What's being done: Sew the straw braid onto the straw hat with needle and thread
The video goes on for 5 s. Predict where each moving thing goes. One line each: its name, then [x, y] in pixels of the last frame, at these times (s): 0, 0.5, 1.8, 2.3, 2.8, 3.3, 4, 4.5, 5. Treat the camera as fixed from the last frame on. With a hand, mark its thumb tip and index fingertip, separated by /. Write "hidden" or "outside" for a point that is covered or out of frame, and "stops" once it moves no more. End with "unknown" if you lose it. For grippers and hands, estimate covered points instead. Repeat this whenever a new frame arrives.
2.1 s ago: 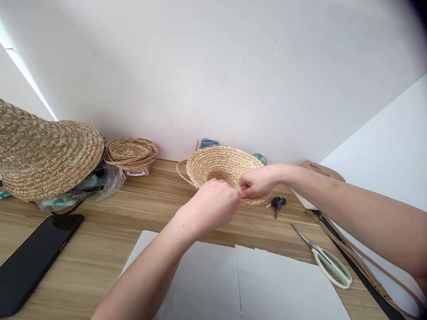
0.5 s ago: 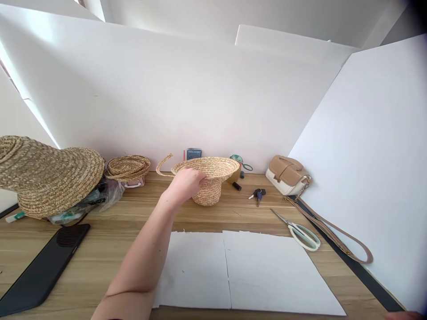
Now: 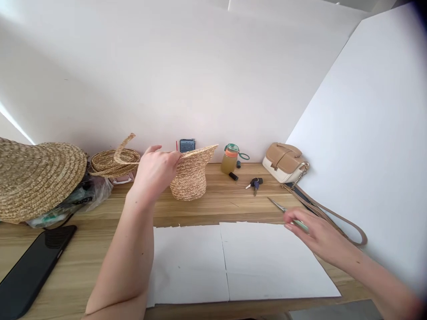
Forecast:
unfinished straw hat with loose braid: [190, 173] [174, 165] [178, 169] stops
black thread spool: [234, 177] [234, 177] [239, 188] [225, 198] [216, 197] [216, 197] [217, 199] stops
left hand: [174, 160]/[178, 165] [191, 180]/[185, 189] [235, 189]/[241, 188] [225, 197]/[222, 197] [213, 197]/[210, 202] [213, 199]/[210, 202] [221, 196]/[223, 201] [221, 192]/[226, 190] [234, 188]/[232, 195]
right hand: [288, 223]/[290, 227] [246, 182]/[247, 182] [247, 186]/[243, 198] [252, 192]/[256, 199] [236, 207]/[240, 206] [237, 205]/[240, 203] [235, 195]/[233, 198] [248, 176]/[241, 183] [242, 186]/[236, 194]

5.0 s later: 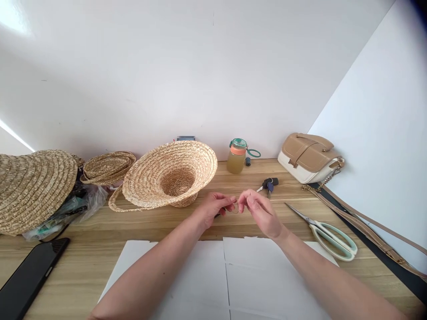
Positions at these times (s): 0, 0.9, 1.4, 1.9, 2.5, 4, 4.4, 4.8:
left hand: [239, 198]/[237, 205] [235, 196]/[233, 202] [234, 198]/[237, 200] [230, 196]/[232, 188] [239, 204]/[240, 200] [240, 205]/[242, 203] [236, 206]/[244, 201] [232, 205]/[243, 201]
right hand: [249, 197]/[241, 206] [236, 199]/[235, 195] [235, 200]/[231, 198] [239, 195]/[240, 199] stops

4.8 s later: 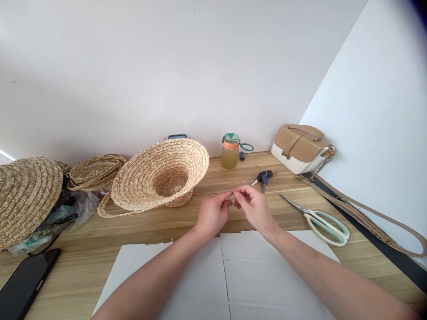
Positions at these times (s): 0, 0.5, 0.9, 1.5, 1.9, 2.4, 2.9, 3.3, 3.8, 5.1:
left hand: [227, 201]/[238, 196] [225, 200]/[234, 192] [223, 201]/[232, 189] [224, 199]/[232, 191] [223, 191]/[226, 195] [233, 188]/[227, 194] [236, 186]/[232, 197] [234, 185]/[229, 198] [245, 197]/[238, 206] [127, 146]/[135, 162]
right hand: [234, 191]/[235, 195] [235, 190]/[232, 193] [237, 189]/[233, 190] [236, 189]/[237, 193] [239, 187]/[241, 191] [235, 191]/[239, 194] [230, 198]/[231, 202] [225, 200]/[227, 209] [231, 194]/[234, 201] [216, 176]/[221, 182]

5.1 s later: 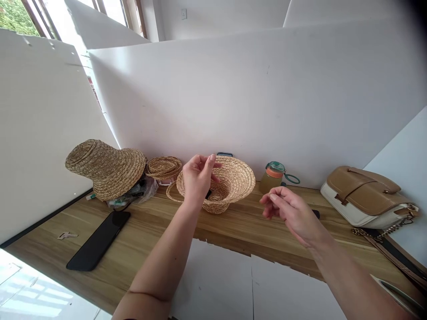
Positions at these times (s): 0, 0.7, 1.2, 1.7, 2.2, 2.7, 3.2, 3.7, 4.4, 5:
left hand: [216, 155]/[212, 166] [204, 150]/[204, 159] [208, 159]/[207, 158] [207, 158]/[203, 159] [206, 158]/[207, 155] [202, 157]/[205, 150] [202, 157]/[205, 151] [204, 157]/[199, 160] [203, 155]/[197, 160] [201, 155]/[191, 159]
right hand: [268, 192]/[270, 199] [237, 209]/[240, 219] [236, 208]/[239, 218] [234, 210]/[237, 220] [231, 208]/[234, 218] [232, 209]/[234, 218] [233, 210]/[234, 219] [231, 211]/[232, 217] [234, 224]/[231, 227] [228, 223]/[224, 225]

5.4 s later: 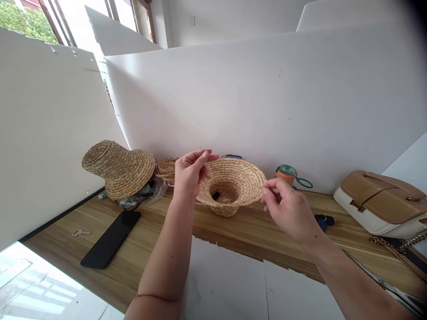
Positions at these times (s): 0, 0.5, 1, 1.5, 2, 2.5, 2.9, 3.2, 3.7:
sewing needle with thread: [203, 150] [200, 149] [200, 150] [196, 149] [191, 147] hidden hidden hidden [238, 159]
left hand: [211, 152]/[211, 153] [208, 152]/[210, 151] [208, 152]/[209, 153] [202, 148]/[205, 150] [199, 147]/[199, 149] [197, 145]/[198, 149] [194, 146]/[194, 149] [200, 145]/[200, 150] [237, 158]/[236, 158]
right hand: [264, 190]/[264, 192] [263, 166]/[264, 170] [269, 167]/[270, 170] [285, 183]/[284, 188] [287, 215]/[289, 224] [281, 228]/[281, 233] [290, 231]/[287, 232] [297, 211]/[294, 210] [241, 163]/[240, 169]

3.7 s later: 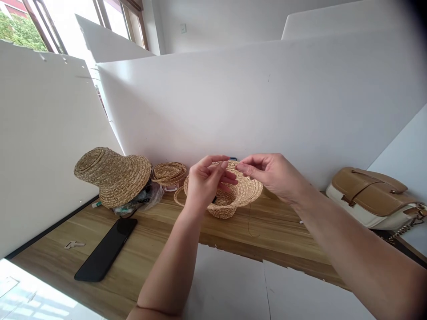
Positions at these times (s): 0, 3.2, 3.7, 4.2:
left hand: [231, 161]/[231, 161] [212, 174]/[209, 176] [212, 174]/[211, 178] [213, 178]/[216, 180]

